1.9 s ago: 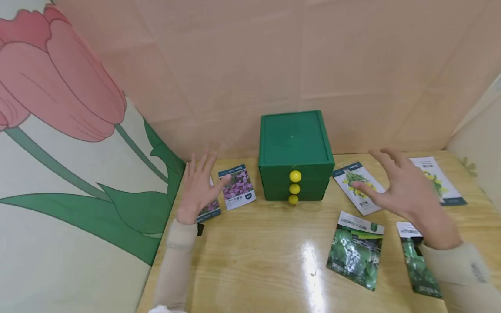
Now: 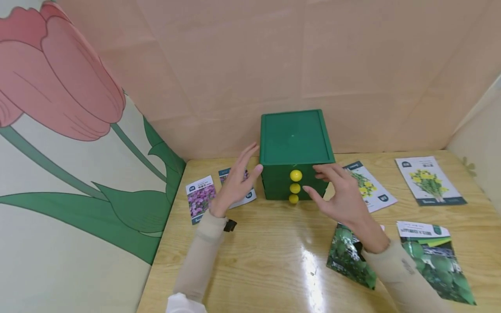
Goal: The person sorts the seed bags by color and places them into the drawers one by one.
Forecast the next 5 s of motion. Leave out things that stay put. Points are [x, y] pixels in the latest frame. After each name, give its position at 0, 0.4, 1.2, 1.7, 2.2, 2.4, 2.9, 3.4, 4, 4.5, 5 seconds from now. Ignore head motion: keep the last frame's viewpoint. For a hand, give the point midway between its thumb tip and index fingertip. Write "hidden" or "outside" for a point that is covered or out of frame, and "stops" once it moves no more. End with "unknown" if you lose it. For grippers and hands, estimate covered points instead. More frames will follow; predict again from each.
right hand: [319, 179] [313, 178] [303, 178] [301, 179] [303, 181] [303, 182] [303, 185] [304, 188] [304, 193] [304, 196] [304, 200]

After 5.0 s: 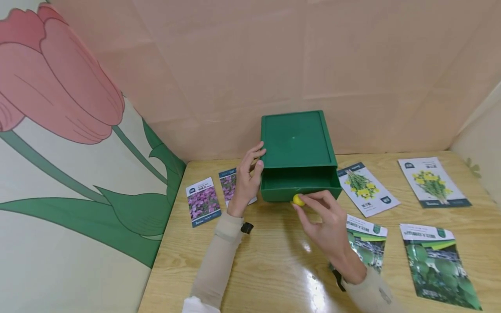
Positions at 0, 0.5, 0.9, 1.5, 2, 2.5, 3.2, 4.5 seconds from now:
green drawer with yellow knob: [300, 183] [300, 185] [300, 186] [301, 188] [302, 190] [302, 192] [302, 194] [302, 196]
right hand: [306, 203] [306, 206] [306, 209] [307, 215] [308, 219] [308, 224] [307, 230] [310, 237]

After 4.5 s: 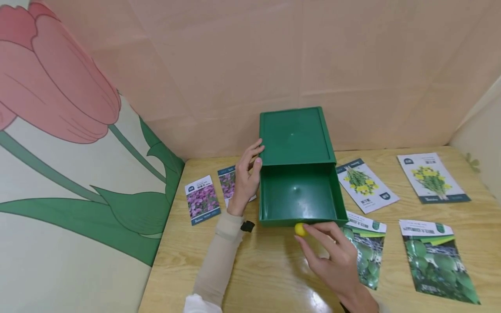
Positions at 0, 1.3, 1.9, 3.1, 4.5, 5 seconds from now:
left hand: [271, 153] [262, 201] [286, 232] [331, 258] [343, 260] [344, 258]
right hand: [310, 235] [380, 217] [383, 214] [381, 226] [383, 225] [387, 222]

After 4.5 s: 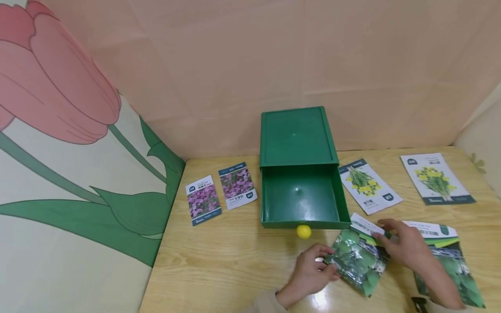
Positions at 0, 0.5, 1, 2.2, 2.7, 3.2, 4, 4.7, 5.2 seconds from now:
green vegetable seed packet: [361, 255] [365, 256] [379, 260] [394, 260] [390, 253] [378, 245] [360, 233] [340, 220] [325, 213]
left hand: [346, 262] [347, 261] [355, 264] [362, 271] [347, 257] [342, 254] [315, 235] [296, 220] [284, 211]
right hand: [386, 227] [390, 224] [405, 223] [426, 225] [430, 222] [426, 220] [413, 222] [392, 213] [378, 208]

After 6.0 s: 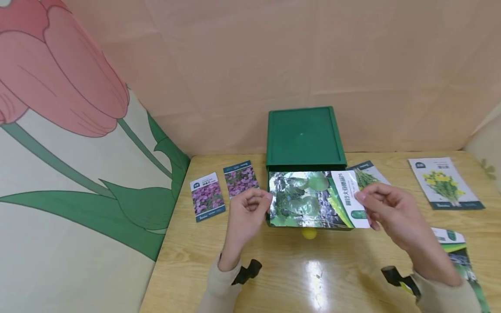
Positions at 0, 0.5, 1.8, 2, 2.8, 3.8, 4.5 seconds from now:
green vegetable seed packet: [317, 200] [312, 192] [310, 188] [310, 188] [309, 185] [307, 190] [307, 190]
left hand: [281, 198] [280, 191] [280, 187] [280, 187] [280, 182] [278, 185] [302, 211]
right hand: [367, 200] [359, 192] [356, 187] [357, 189] [355, 184] [360, 183] [406, 189]

